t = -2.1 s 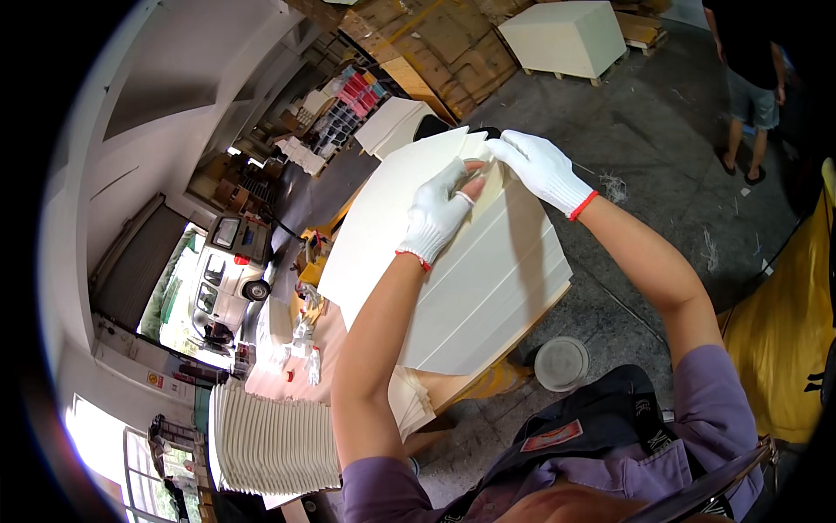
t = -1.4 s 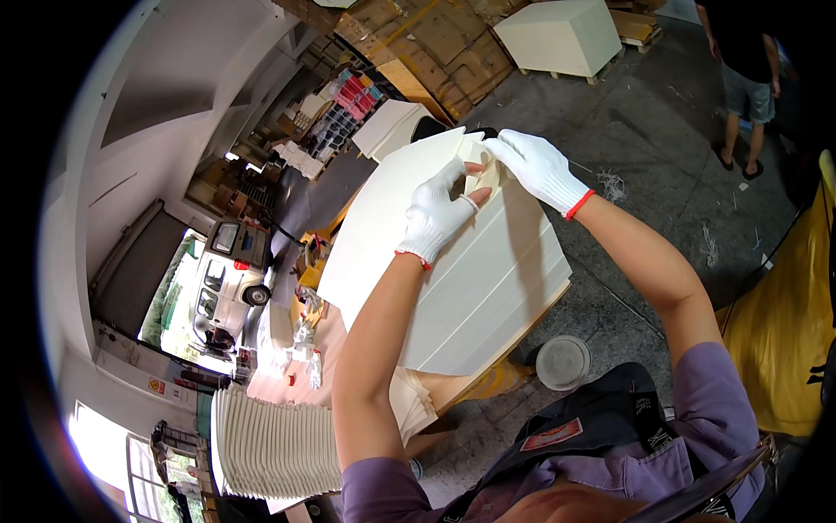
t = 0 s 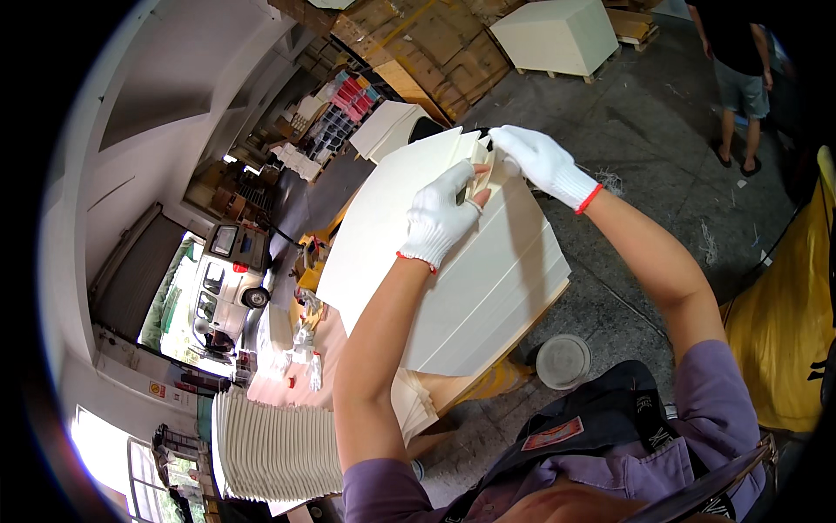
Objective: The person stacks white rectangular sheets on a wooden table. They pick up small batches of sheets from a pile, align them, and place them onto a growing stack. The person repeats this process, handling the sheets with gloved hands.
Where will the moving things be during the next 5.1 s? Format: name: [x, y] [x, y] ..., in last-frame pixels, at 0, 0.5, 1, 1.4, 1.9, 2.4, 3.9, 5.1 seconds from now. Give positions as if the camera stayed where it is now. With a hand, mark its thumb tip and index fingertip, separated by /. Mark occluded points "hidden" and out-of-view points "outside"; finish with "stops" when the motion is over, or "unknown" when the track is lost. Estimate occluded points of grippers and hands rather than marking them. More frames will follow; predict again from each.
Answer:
batch of white sheets: [392, 222] [391, 224] [384, 229] [378, 245] [386, 233] [341, 256] [408, 397] [408, 397]
batch of white sheets: hidden hidden hidden hidden hidden hidden [408, 248] [395, 230]
left hand: [472, 186]/[481, 164] [484, 192]/[483, 173] [480, 188]/[488, 166] [519, 269]/[506, 241] [309, 322]/[344, 304] [322, 290]/[328, 283] [332, 413]/[320, 401] [473, 192]/[471, 167]
right hand: [495, 133]/[497, 148] [500, 150]/[511, 154] [500, 141]/[519, 141] [465, 158]/[463, 173] [485, 153]/[485, 158] [451, 131]/[446, 141] [564, 211]/[547, 208] [479, 138]/[489, 152]

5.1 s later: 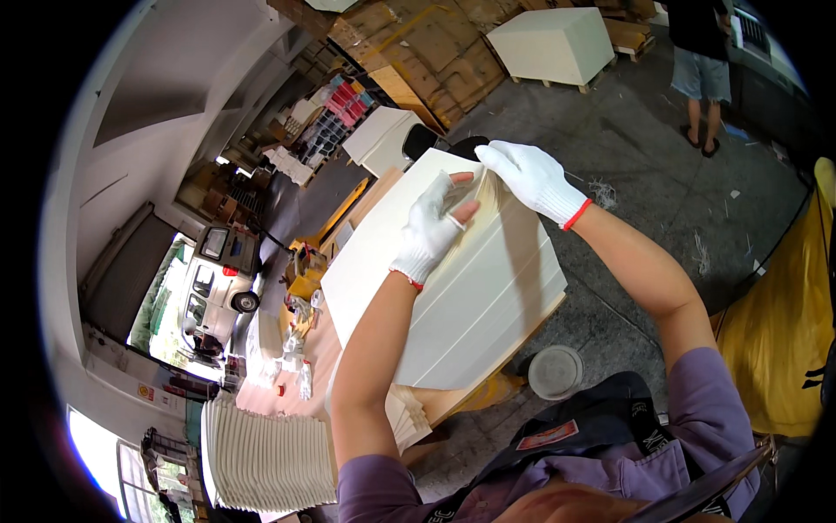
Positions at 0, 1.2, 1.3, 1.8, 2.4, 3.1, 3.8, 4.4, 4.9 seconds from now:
right hand: [482, 150]/[490, 164] [489, 152]/[489, 161] [488, 151]/[491, 161] [491, 153]/[491, 160] [486, 156]/[498, 166] [490, 155]/[494, 164] [496, 184]/[512, 170] [488, 158]/[499, 167] [488, 162]/[500, 168]

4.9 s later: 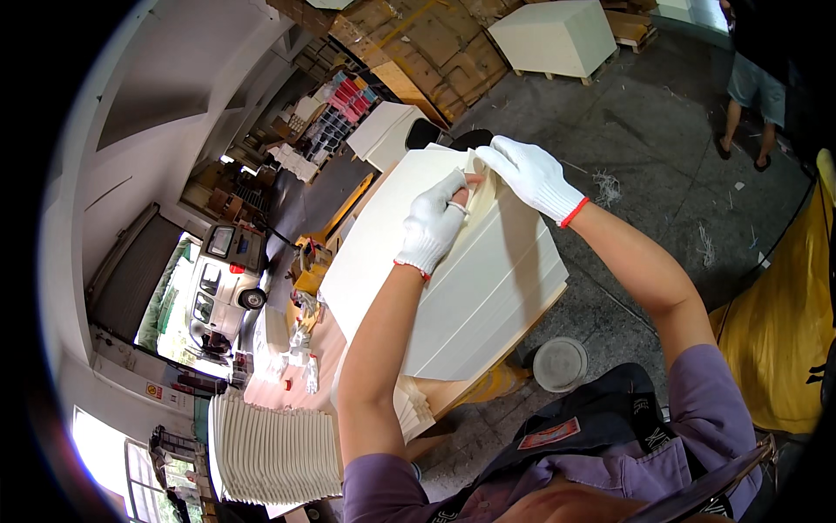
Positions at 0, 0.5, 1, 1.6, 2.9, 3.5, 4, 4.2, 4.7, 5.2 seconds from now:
right hand: [482, 153]/[495, 159] [482, 152]/[496, 160] [485, 151]/[497, 160] [489, 143]/[501, 164] [498, 180]/[515, 170] [487, 150]/[497, 163] [488, 151]/[494, 159] [490, 152]/[489, 156] [488, 153]/[497, 159] [488, 154]/[499, 160]

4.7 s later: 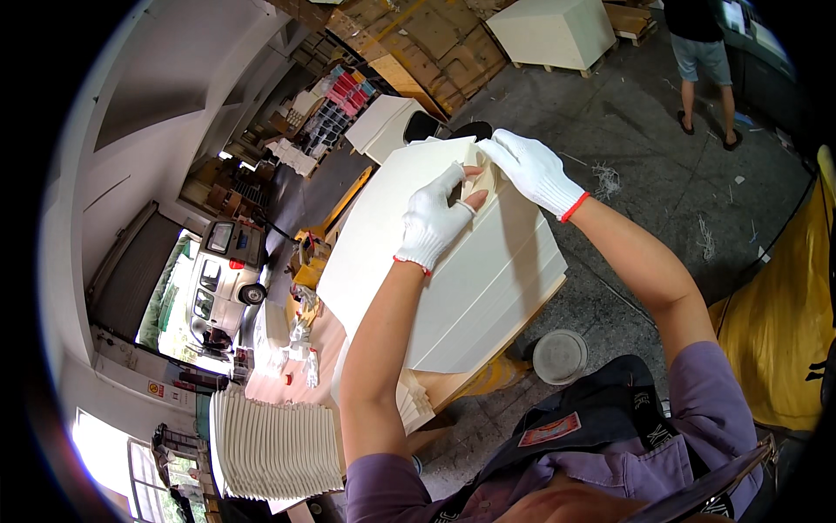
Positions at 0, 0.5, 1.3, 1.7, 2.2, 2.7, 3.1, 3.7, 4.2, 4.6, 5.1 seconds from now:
left hand: [476, 192]/[475, 174] [474, 191]/[475, 174] [473, 200]/[472, 174] [472, 187]/[469, 167] [477, 187]/[472, 167] [478, 195]/[477, 177] [484, 195]/[481, 177] [480, 191]/[483, 176] [480, 191]/[482, 162] [485, 269]/[476, 239] [312, 320]/[345, 301]
right hand: [485, 145]/[495, 151] [485, 145]/[497, 152] [497, 172]/[517, 167] [482, 155]/[488, 157] [489, 147]/[497, 158] [491, 147]/[498, 156] [492, 150]/[496, 154] [492, 149]/[502, 158] [493, 142]/[507, 150] [464, 173]/[463, 188] [476, 167]/[478, 169]

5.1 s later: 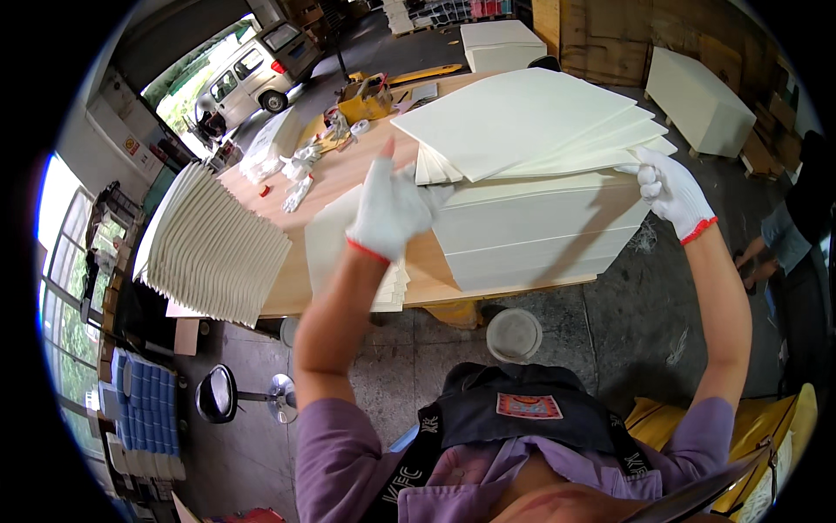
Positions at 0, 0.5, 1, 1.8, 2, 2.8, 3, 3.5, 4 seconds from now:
batch of white sheets: [520, 124] [481, 111] [305, 203] [347, 246] [347, 246] [361, 225] stops
left hand: [401, 137]/[448, 145] [392, 136]/[403, 133] [305, 265]/[308, 256] [344, 281]/[347, 278] [342, 280]/[346, 277] [601, 145]/[611, 136] [603, 151]/[608, 145] [613, 155]/[621, 147] [623, 163]/[630, 138]
right hand: [638, 147]/[633, 148] [620, 108]/[603, 109] [535, 151]/[508, 135] [583, 246]/[561, 230] [591, 248]/[569, 231] [669, 165]/[667, 181] [646, 162]/[658, 176] [658, 138]/[650, 154] [662, 142]/[649, 151]

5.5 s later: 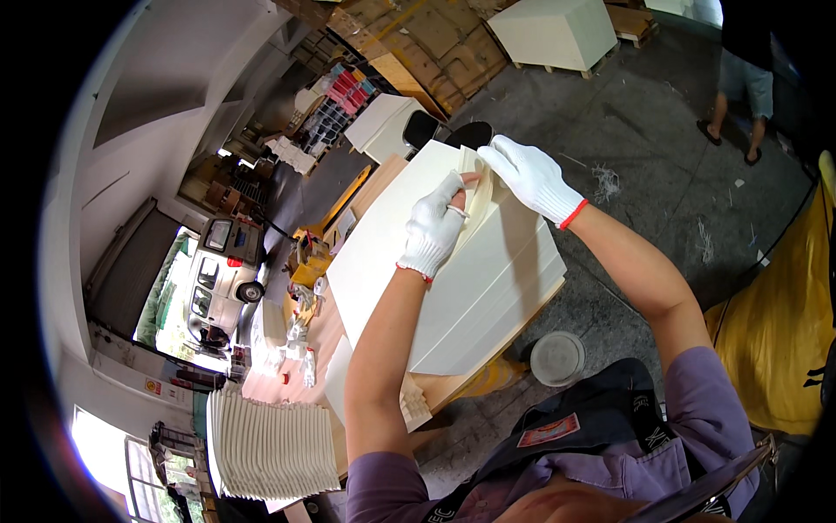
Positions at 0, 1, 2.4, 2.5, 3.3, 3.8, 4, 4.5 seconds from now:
left hand: [466, 194]/[470, 178] [470, 207]/[473, 175] [474, 195]/[470, 170] [475, 195]/[471, 170] [483, 206]/[478, 187] [485, 207]/[477, 182] [473, 199]/[472, 177] [486, 213]/[478, 186]
right hand: [484, 152]/[497, 158] [505, 181]/[522, 176] [487, 153]/[499, 165] stops

